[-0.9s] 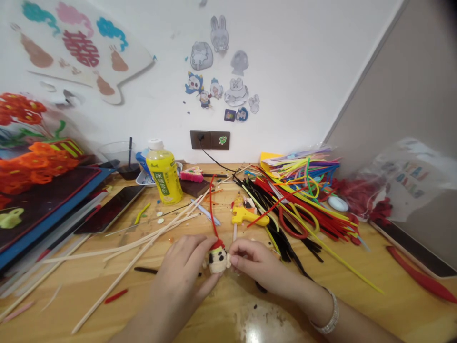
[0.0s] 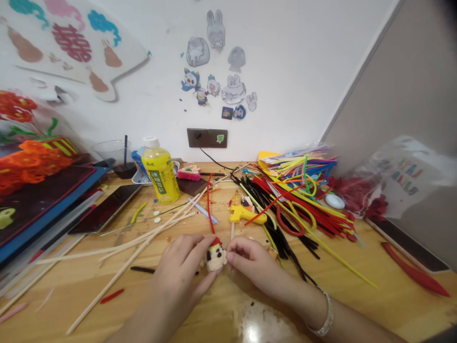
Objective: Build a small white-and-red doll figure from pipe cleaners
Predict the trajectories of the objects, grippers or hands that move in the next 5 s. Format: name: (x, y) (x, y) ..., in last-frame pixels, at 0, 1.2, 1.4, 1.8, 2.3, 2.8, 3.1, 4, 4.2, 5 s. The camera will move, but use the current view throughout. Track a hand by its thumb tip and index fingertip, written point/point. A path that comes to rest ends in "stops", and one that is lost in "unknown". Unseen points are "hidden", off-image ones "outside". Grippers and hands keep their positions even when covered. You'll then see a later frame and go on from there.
small cream pipe cleaner piece: (225, 257) hidden hidden hidden hidden hidden hidden hidden hidden (233, 251)
left hand: (212, 263)/(216, 240) (215, 267)/(214, 256) (214, 263)/(215, 255) (211, 261)/(214, 254) (210, 258)/(212, 254) (214, 256)/(213, 239) (221, 267)/(214, 239) (219, 268)/(219, 241) (219, 268)/(219, 241) (217, 266)/(216, 238)
right hand: (223, 255)/(230, 261) (221, 256)/(218, 252) (224, 255)/(219, 249) (229, 252)/(221, 243) (231, 251)/(220, 243) (231, 253)/(219, 243) (229, 254)/(221, 248) (226, 249)/(231, 252) (225, 250)/(230, 252) (231, 245)/(236, 248)

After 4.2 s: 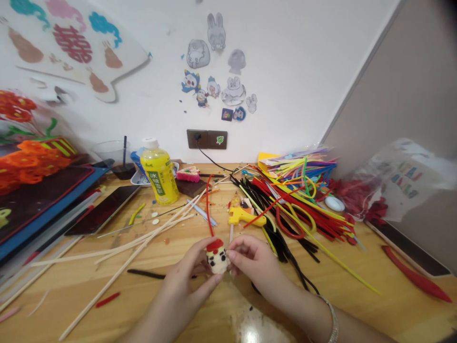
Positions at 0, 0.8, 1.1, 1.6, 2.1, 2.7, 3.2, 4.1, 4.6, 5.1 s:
cream doll head with red hat: (216, 256) (214, 255) (214, 254) (215, 255) (216, 255) (213, 254) (211, 258) (199, 268) (200, 282) (189, 297)
small cream pipe cleaner piece: hidden (232, 254) (230, 256) (228, 257) (227, 256) (225, 255) (222, 260) (224, 276) (222, 282) (214, 260)
left hand: (217, 271)/(218, 243) (216, 269)/(215, 241) (216, 270)/(215, 241) (217, 270)/(216, 242) (217, 269)/(215, 241) (216, 268)/(213, 241) (215, 268)/(213, 243) (213, 276)/(212, 271) (228, 277)/(218, 289) (221, 260)/(213, 269)
right hand: (224, 253)/(228, 255) (229, 248)/(235, 251) (228, 252)/(233, 252) (225, 254)/(228, 254) (225, 254)/(227, 255) (225, 261)/(222, 252) (223, 263)/(219, 256) (230, 278)/(218, 265) (224, 282)/(211, 273) (250, 222)/(244, 207)

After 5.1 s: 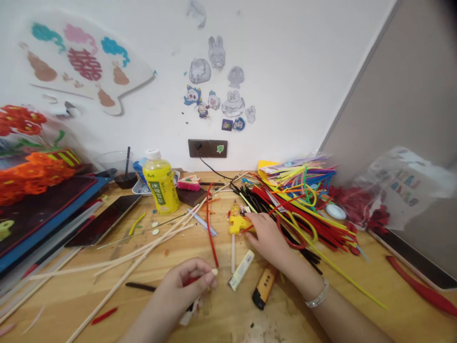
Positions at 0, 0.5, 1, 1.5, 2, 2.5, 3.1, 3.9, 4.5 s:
cream doll head with red hat: (188, 313) (185, 306) (179, 297) (181, 300) (180, 303) (180, 303) (179, 303) (180, 307) (200, 302)
small cream pipe cleaner piece: (214, 272) (210, 267) (202, 256) (202, 260) (204, 261) (204, 261) (203, 260) (206, 267) (224, 301)
yellow hot glue gun: (239, 223) (250, 221) (256, 244) (244, 258) (242, 260) (242, 260) (242, 257) (245, 237) (240, 238)
left hand: (221, 273)/(212, 282) (214, 264)/(208, 268) (206, 255)/(203, 256) (203, 255)/(199, 251) (204, 257)/(200, 253) (203, 258)/(200, 255) (203, 257)/(199, 254) (210, 264)/(200, 255) (221, 301)/(223, 269)
right hand: (251, 231)/(244, 216) (258, 228)/(254, 219) (255, 256)/(250, 245) (247, 280)/(248, 265) (245, 279)/(250, 267) (243, 277)/(250, 266) (245, 274)/(253, 265) (249, 239)/(246, 232) (221, 294)/(224, 298)

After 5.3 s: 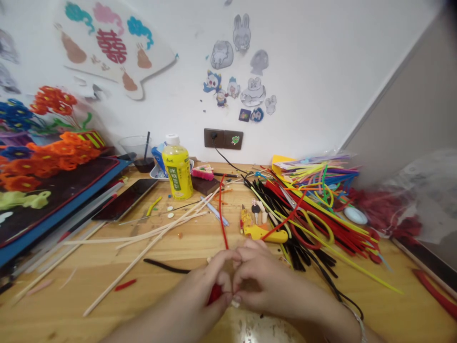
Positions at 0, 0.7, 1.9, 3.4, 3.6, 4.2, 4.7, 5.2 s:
cream doll head with red hat: (215, 293) (213, 255) (226, 266) stops
small cream pipe cleaner piece: (235, 303) (250, 248) (239, 263) stops
left hand: (230, 295)/(242, 266) (223, 271)/(215, 238) (230, 279)/(228, 249) (236, 283)/(231, 250) (235, 283)/(231, 250) (232, 281)/(229, 246) (233, 284)/(232, 249) (231, 280)/(229, 245)
right hand: (232, 300)/(237, 300) (252, 243)/(258, 256) (244, 259)/(248, 270) (239, 264)/(245, 276) (241, 266)/(248, 277) (244, 259)/(245, 272) (242, 260)/(245, 276) (247, 253)/(242, 264)

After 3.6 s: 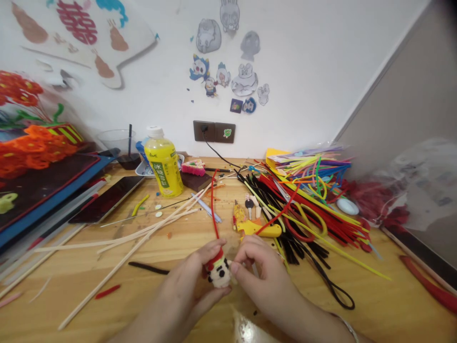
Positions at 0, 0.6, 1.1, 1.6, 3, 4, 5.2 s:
cream doll head with red hat: (218, 270) (217, 267) (219, 269) (218, 266) (200, 230) (185, 227) hidden
small cream pipe cleaner piece: hidden hidden hidden hidden hidden (197, 269) (212, 253)
left hand: (226, 285)/(221, 250) (223, 283)/(219, 246) (224, 285)/(222, 249) (222, 281)/(219, 245) (199, 234)/(192, 226) (198, 231)/(197, 226) unknown
right hand: (232, 265)/(239, 277) (235, 258)/(237, 272) (233, 260)/(237, 276) (239, 253)/(233, 264) (209, 297)/(196, 282) (231, 260)/(220, 262) (221, 252)/(215, 257)

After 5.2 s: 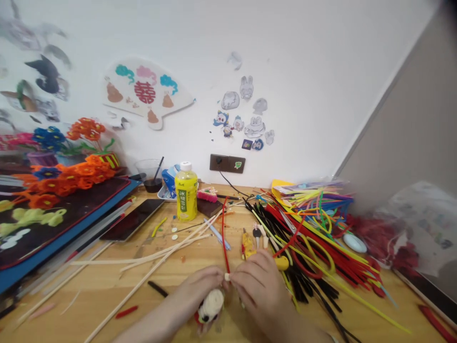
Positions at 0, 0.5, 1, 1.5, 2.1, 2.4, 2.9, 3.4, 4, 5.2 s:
cream doll head with red hat: hidden (215, 306) (212, 290) hidden hidden hidden hidden hidden hidden (227, 312)
small cream pipe cleaner piece: (227, 277) (228, 278) (218, 265) (221, 268) (219, 273) (220, 273) (221, 272) (221, 270) (222, 268) (233, 278)
yellow hot glue gun: (251, 251) (254, 257) (264, 251) (269, 255) (266, 258) (265, 260) (266, 258) (266, 258) (268, 257) (261, 256)
right hand: (236, 277)/(230, 282) (267, 265)/(253, 251) (270, 258)/(260, 243) (271, 258)/(267, 272) (267, 262)/(264, 272) (266, 265)/(265, 274) (265, 263)/(262, 270) (266, 262)/(257, 261) (267, 260)/(259, 258) (236, 281)/(235, 286)

